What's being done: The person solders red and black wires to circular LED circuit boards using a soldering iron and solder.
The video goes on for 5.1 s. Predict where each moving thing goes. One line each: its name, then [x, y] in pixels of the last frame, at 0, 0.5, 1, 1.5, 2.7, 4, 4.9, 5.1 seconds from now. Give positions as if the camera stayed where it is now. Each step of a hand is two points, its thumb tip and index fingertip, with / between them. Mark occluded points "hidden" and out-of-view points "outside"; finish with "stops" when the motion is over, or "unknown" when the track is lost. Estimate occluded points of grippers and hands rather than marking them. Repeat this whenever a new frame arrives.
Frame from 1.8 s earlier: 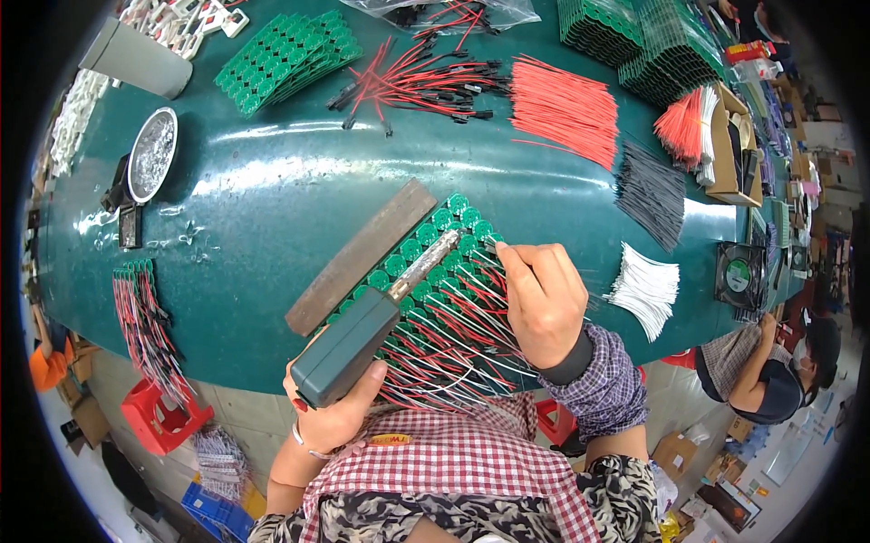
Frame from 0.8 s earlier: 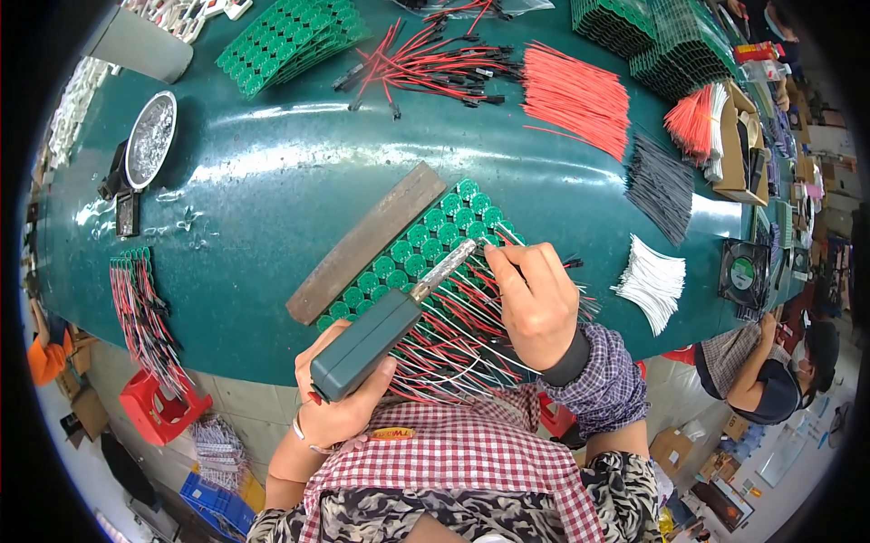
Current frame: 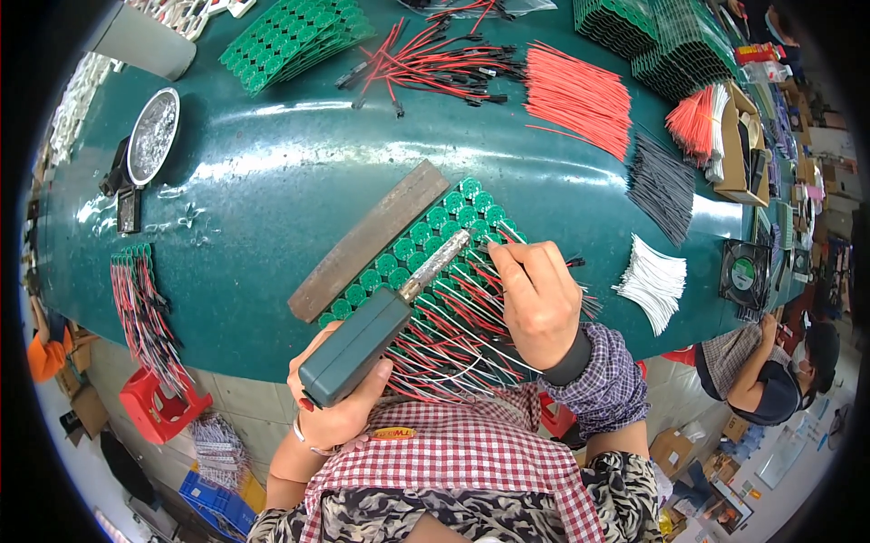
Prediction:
dark green soldering gun: [372, 329] [366, 342] [374, 345] [355, 350] [362, 358] [344, 366] [357, 369] [353, 370]
small bunch of black wires: [542, 270] [530, 283] [527, 284] [524, 284] [509, 299] [497, 311] stops
left hand: [384, 367]/[371, 335] [378, 374]/[363, 348] [381, 380]/[370, 360] [372, 382]/[360, 357] [371, 391]/[360, 369] [361, 396]/[345, 372] [367, 400]/[355, 382] [364, 401]/[354, 385]
right hand: [512, 274]/[497, 245] [500, 286]/[485, 260] [499, 288]/[482, 258] [498, 287]/[481, 256] [486, 296]/[467, 271] [474, 307]/[455, 281] [474, 308]/[451, 285] [470, 315]/[455, 283]

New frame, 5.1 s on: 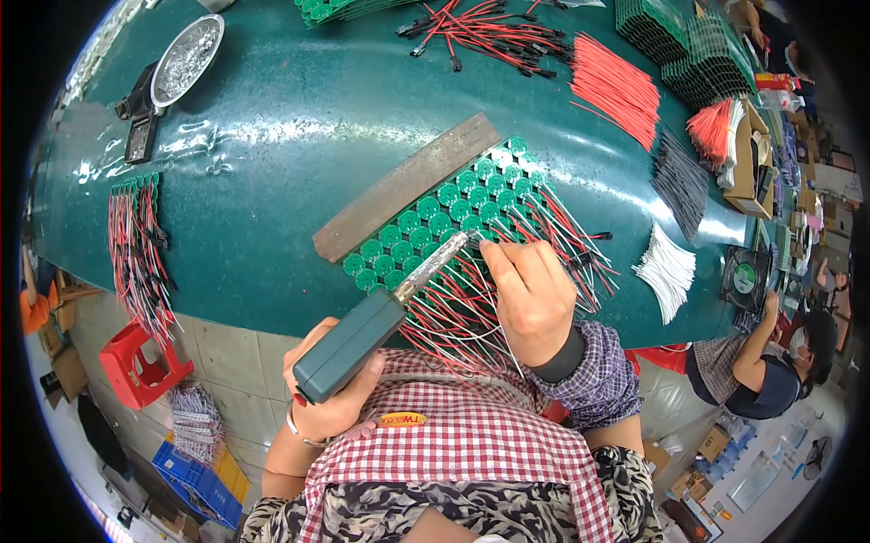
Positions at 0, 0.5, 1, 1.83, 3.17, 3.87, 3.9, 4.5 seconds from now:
dark green soldering gun: [367, 329] [356, 329] [347, 334] [359, 344] [346, 354] [334, 359] stops
small bunch of black wires: [526, 278] [524, 278] [515, 290] hidden [489, 299] [488, 298] [488, 298] [473, 310]
left hand: [375, 364]/[367, 344] [370, 365]/[359, 340] [363, 367]/[348, 340] [367, 375]/[358, 359] [357, 386]/[348, 363] [350, 388]/[337, 363] stops
right hand: [500, 277]/[492, 239] [501, 270]/[490, 240] [492, 276]/[479, 255] unknown

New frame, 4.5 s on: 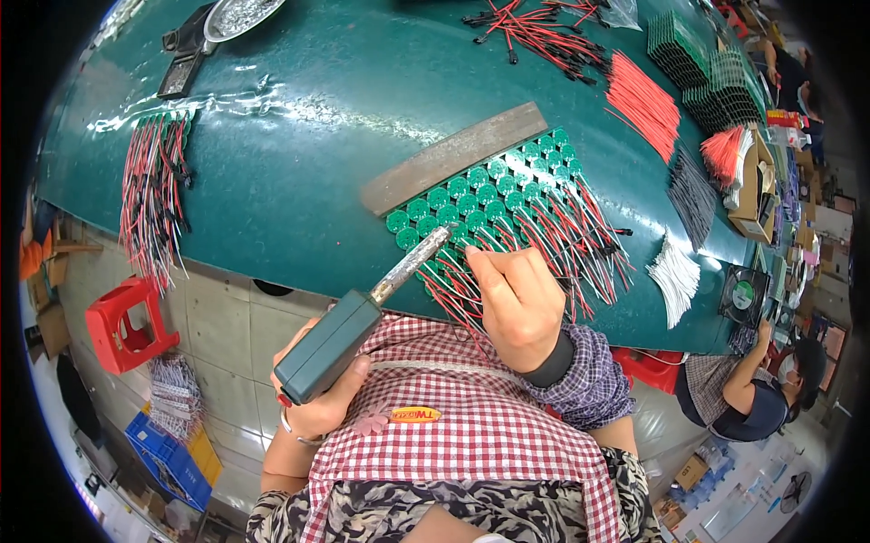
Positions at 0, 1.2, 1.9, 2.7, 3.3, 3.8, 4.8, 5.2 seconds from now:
dark green soldering gun: [345, 330] [341, 336] [341, 342] [339, 348] [331, 346] [327, 355] [316, 358] [320, 352]
small bunch of black wires: [504, 285] [500, 286] [485, 293] [485, 293] [483, 294] [467, 300] stops
left hand: [361, 362]/[348, 333] [357, 369]/[345, 338] [353, 376]/[341, 352] [352, 377]/[344, 359] [348, 376]/[333, 353] [343, 383]/[330, 361] stops
right hand: [485, 282]/[476, 247] [484, 274]/[470, 248] [469, 285]/[457, 255] [468, 281]/[458, 252] [467, 276]/[458, 254] [450, 285]/[436, 265] [456, 289]/[443, 261] [452, 280]/[439, 265]

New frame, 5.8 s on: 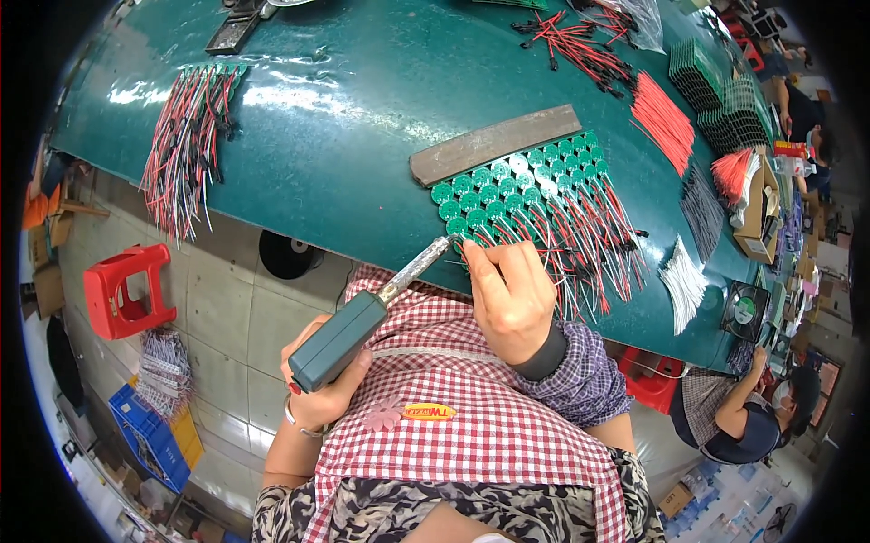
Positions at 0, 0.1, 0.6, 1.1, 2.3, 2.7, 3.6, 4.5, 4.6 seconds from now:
dark green soldering gun: [352, 327] [352, 327] [333, 327] [331, 324] [321, 309] [339, 320] [336, 325] [227, 21] [229, 21]
small bunch of black wires: [494, 280] [494, 280] [493, 279] [493, 279] [479, 292] [485, 275] stops
left hand: [362, 359]/[356, 338] [362, 358]/[356, 337] [356, 361]/[347, 338] [356, 357]/[345, 333] [352, 345]/[334, 311] [358, 351]/[345, 327] [351, 351]/[341, 332] [255, 47]/[240, 55] [260, 40]/[247, 42]

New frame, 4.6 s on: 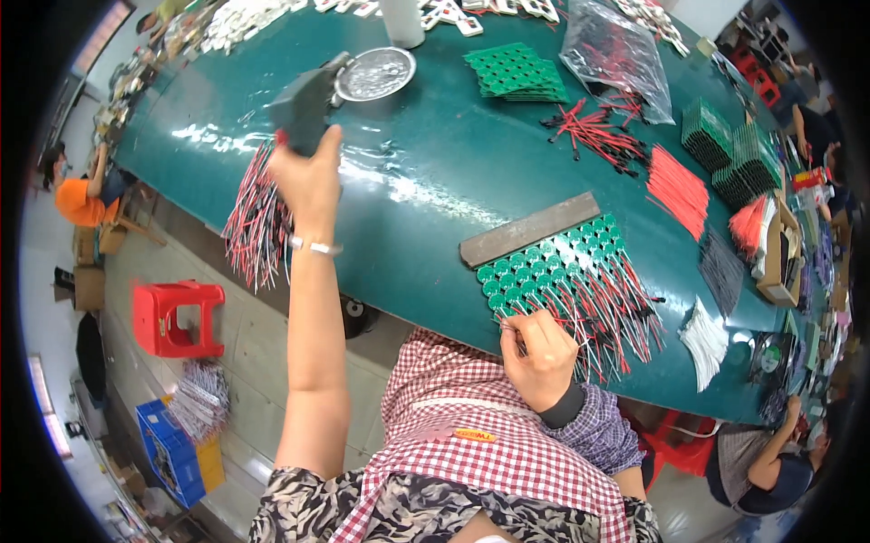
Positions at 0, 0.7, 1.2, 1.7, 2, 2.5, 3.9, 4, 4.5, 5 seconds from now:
dark green soldering gun: [307, 105] [308, 217] [349, 225] [375, 223] [388, 219] [393, 217] [401, 212] stops
small bunch of black wires: [521, 341] [713, 301] hidden hidden hidden hidden hidden hidden hidden hidden
left hand: [335, 126]/[323, 126] [344, 246]/[333, 225] [376, 257]/[371, 234] [396, 263]/[391, 236] [407, 259]/[404, 232] [413, 257]/[407, 231] [418, 251]/[412, 227] stops
right hand: [511, 326]/[514, 323] [701, 289]/[706, 292] [669, 235]/[679, 222] [731, 255]/[737, 242] [674, 289]/[682, 282] [696, 265]/[701, 260] [714, 273]/[716, 272] [712, 271]/[716, 270] [693, 266]/[699, 266] [692, 279]/[698, 278]

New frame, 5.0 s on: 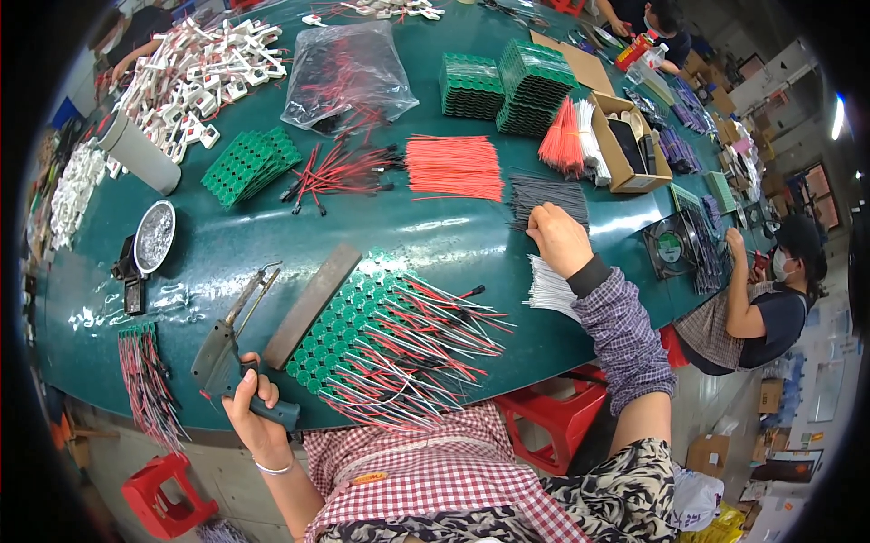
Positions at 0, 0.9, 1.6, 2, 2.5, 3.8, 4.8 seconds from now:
dark green soldering gun: [222, 349] [218, 348] [212, 365] [261, 392] [252, 387] [212, 373] [320, 333]
green circuit board panel with wires: [355, 338] [355, 338] [355, 338] [345, 331] [354, 319] [376, 321] [376, 321]
small bunch of red wires: hidden hidden hidden hidden hidden [472, 167] [452, 273]
left hand: [248, 373]/[239, 354] [245, 368]/[239, 350] [243, 380]/[221, 359] [294, 411]/[261, 383] [293, 405]/[260, 371] [255, 397]/[221, 362] [333, 357]/[320, 342]
right hand: [531, 232]/[536, 227] [565, 235]/[570, 225] [408, 287]/[398, 239] [387, 303]/[368, 248] [384, 284]/[357, 241] [430, 201]/[430, 194] [423, 280]/[410, 263]

